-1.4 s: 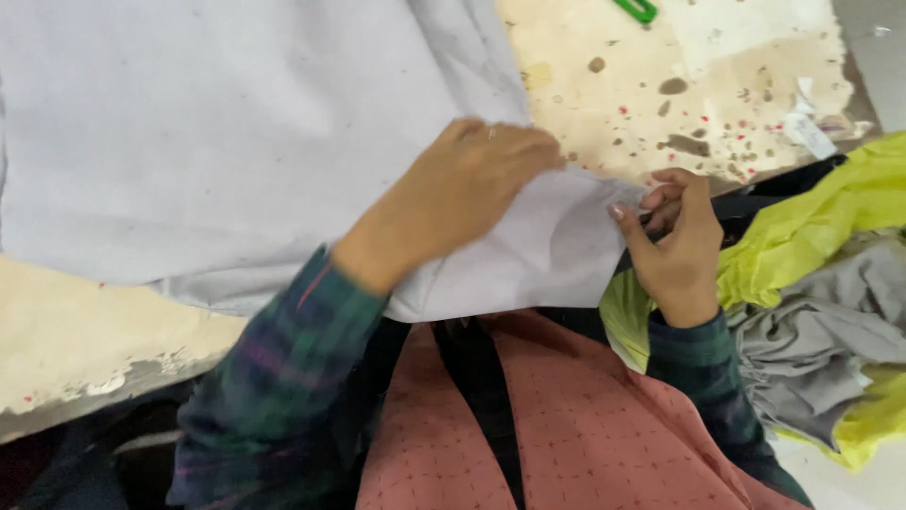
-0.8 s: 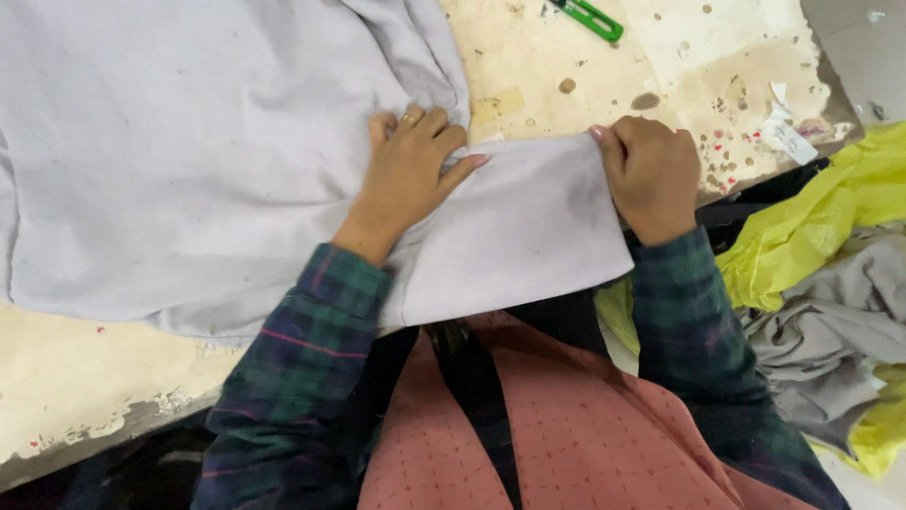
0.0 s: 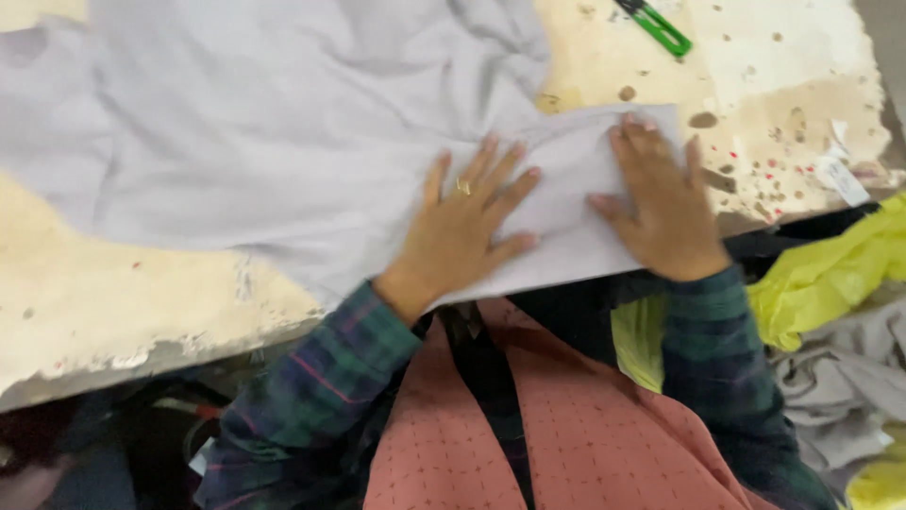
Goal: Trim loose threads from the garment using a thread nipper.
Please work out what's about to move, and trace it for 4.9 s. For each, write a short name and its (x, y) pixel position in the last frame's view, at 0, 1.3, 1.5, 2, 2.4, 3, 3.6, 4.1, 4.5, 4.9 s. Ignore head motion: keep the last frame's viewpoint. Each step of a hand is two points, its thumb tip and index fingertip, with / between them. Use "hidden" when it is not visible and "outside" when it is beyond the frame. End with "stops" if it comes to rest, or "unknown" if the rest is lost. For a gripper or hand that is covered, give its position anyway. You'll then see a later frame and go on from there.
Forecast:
light gray garment with pale blue lining: (347, 142) (517, 172) (533, 183) (535, 172) (536, 156) (509, 198) (494, 169) (493, 165) (508, 164) (506, 166)
left hand: (540, 228)/(539, 169) (431, 273)/(461, 221) (422, 265)/(417, 211) (409, 209)/(416, 205) (407, 238)/(406, 213) (424, 264)/(372, 218) (433, 272)/(429, 219) (424, 272)/(434, 252) (428, 284)/(429, 214) (415, 273)/(428, 214)
right hand: (590, 197)/(608, 132) (790, 157)/(703, 109) (721, 172)/(759, 105) (598, 166)/(610, 110) (477, 232)/(475, 217) (423, 89)/(437, 100) (455, 50)/(463, 56) (500, 89)/(506, 93) (506, 55)/(516, 58) (503, 56)/(512, 59)

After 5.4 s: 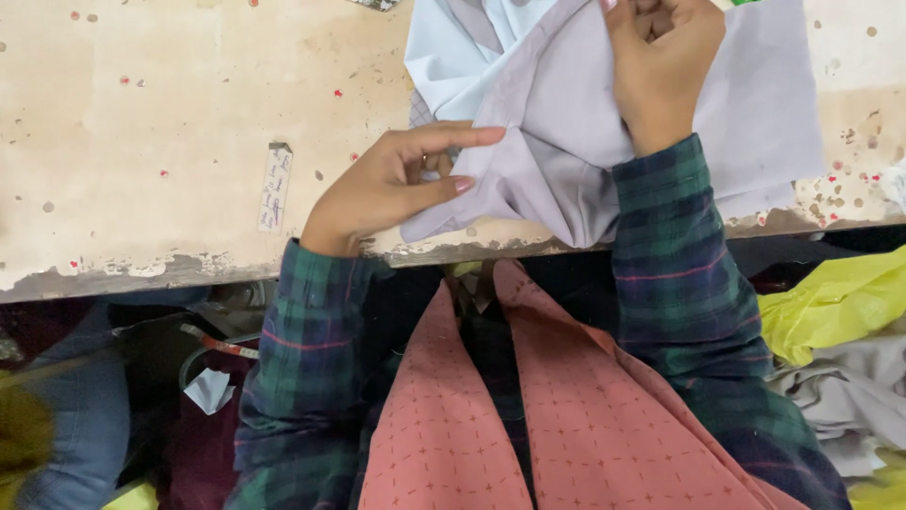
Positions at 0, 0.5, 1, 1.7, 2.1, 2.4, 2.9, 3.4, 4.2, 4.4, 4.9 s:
light gray garment with pale blue lining: (580, 116) (579, 112) (577, 114) (578, 112) (579, 111) (579, 109) (602, 100) (593, 42) (604, 12) stops
green thread nipper: (743, 1) (743, 1) (743, 1) (743, 1) (743, 1) (743, 1) outside outside (594, 145) stops
left hand: (471, 183)/(499, 136) (456, 189)/(497, 117) (459, 186)/(501, 115) (457, 185)/(503, 116) (459, 186)/(502, 119) (459, 186)/(503, 116) (475, 179)/(513, 113) (503, 89)/(542, 35) (514, 112)/(552, 53) stops
right hand: outside/(625, 26) outside/(632, 24) outside/(634, 20) outside/(634, 25) outside/(630, 19) outside/(627, 15) (655, 5)/(637, 1) outside (581, 135)/(578, 103) stops

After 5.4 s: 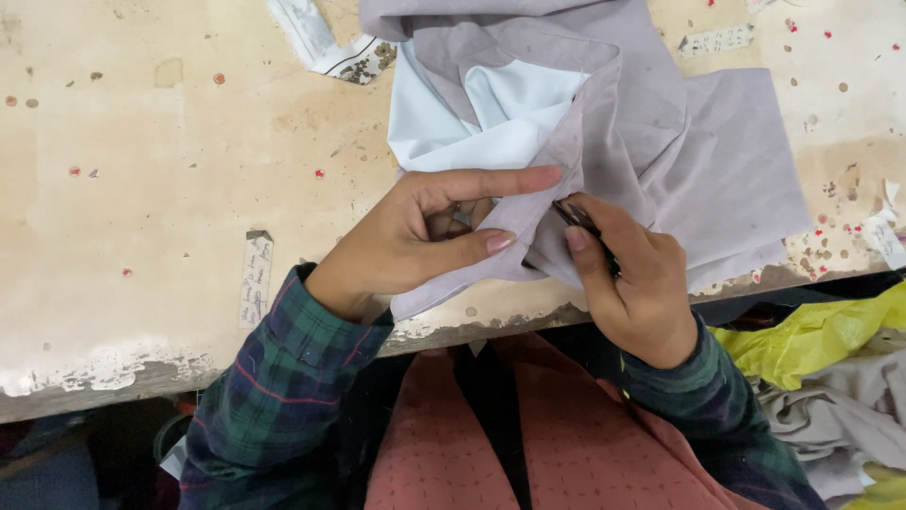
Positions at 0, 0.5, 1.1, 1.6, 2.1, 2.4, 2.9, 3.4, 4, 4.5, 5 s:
green thread nipper: (590, 235) (594, 237) (601, 218) (595, 242) (597, 242) (596, 243) (557, 244) (597, 272) (585, 256) stops
left hand: (513, 241)/(551, 174) (515, 243)/(553, 171) (524, 237)/(559, 166) (517, 242)/(554, 170) (515, 245)/(555, 173) (514, 245)/(553, 172) (520, 221)/(546, 189) (520, 213)/(542, 175) (522, 220)/(547, 183) stops
right hand: (579, 237)/(571, 203) (580, 235)/(576, 202) (585, 223)/(580, 204) (579, 247)/(572, 207) (579, 246)/(570, 209) (577, 247)/(569, 210) (556, 247)/(547, 230) (565, 269)/(550, 241) (569, 255)/(563, 219) stops

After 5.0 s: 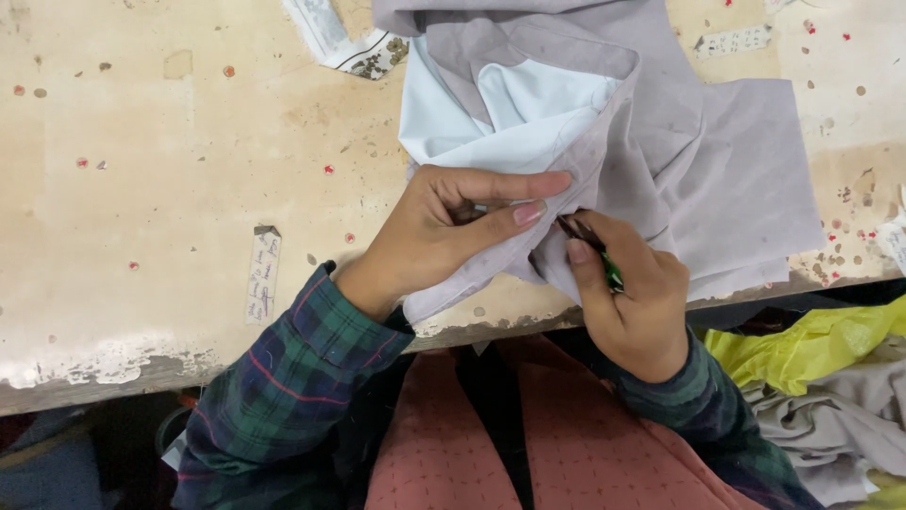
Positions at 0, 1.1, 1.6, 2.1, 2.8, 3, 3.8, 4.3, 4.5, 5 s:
light gray garment with pale blue lining: (624, 146) (567, 128) (559, 27) (571, 32) (566, 34) stops
green thread nipper: (597, 252) (669, 39) (597, 80) (539, 113) (536, 112) (534, 113) (536, 137) (528, 140) stops
left hand: (538, 214)/(562, 179) (513, 115)/(530, 46) (475, 104)/(485, 41) (469, 102)/(484, 46) stops
right hand: (579, 247)/(579, 216) (566, 43)/(583, 41) (568, 80)/(545, 62) (518, 114)/(508, 109) (512, 111)/(506, 108) (513, 113)/(504, 112) (511, 133)/(499, 136) (509, 139)/(497, 130) stops

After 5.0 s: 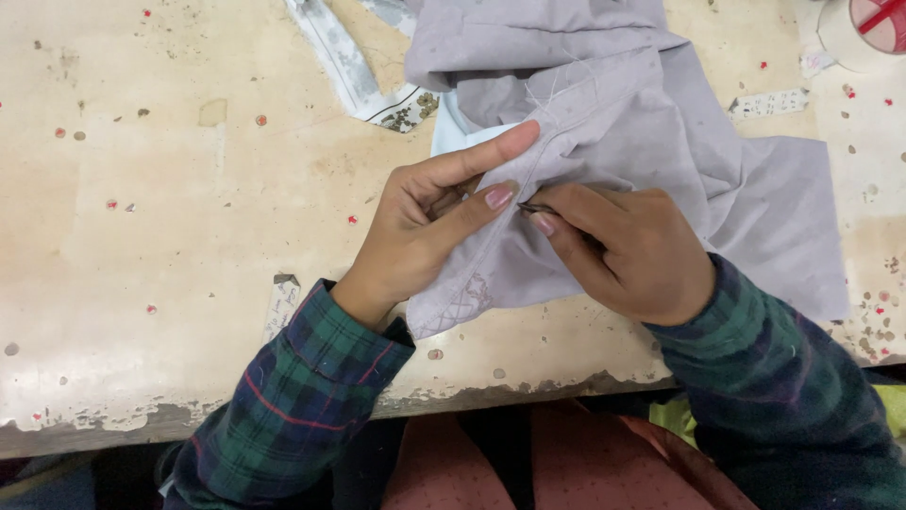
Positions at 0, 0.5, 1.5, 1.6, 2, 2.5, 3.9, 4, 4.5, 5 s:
green thread nipper: (566, 224) (605, 214) (709, 121) (720, 111) (609, 226) (567, 226) (584, 218) (586, 218) (575, 220) (573, 220)
left hand: (507, 195)/(527, 135) (520, 206)/(539, 144) (535, 213)/(550, 141) (533, 214)/(548, 139) (528, 226)/(547, 142) stops
right hand: (544, 221)/(533, 209) (575, 194)/(569, 208) (601, 160)/(604, 153) (656, 125)/(672, 110) (594, 225)/(566, 214) (581, 241)/(556, 225) (582, 227)/(565, 222) stops

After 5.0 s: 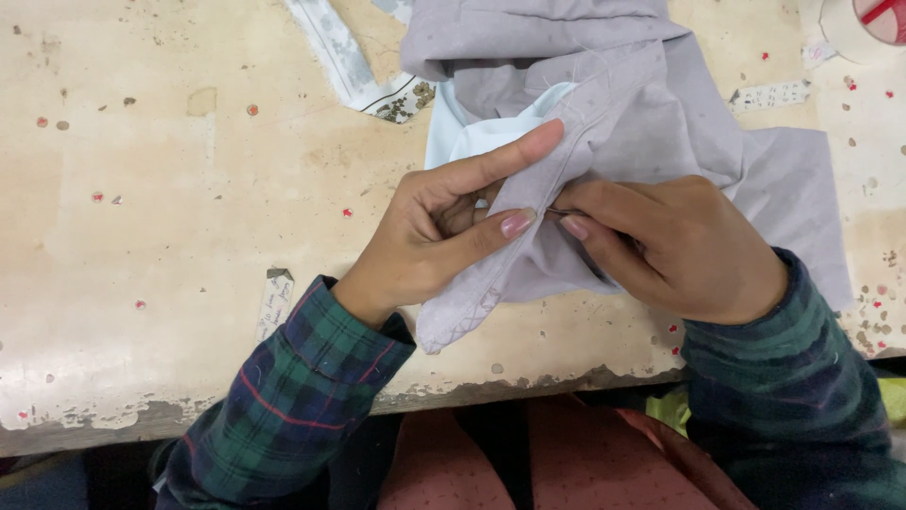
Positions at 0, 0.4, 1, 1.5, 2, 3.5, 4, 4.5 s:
green thread nipper: (572, 214) (571, 214) (627, 231) (637, 205) hidden (562, 227) (557, 224) (551, 225)
right hand: (578, 224)/(560, 219) (578, 224)/(560, 220) (589, 211)/(571, 204) (578, 188)/(584, 180) (594, 190)/(572, 196) (564, 244)/(544, 232) (561, 240)/(551, 236) (561, 236)/(561, 235)

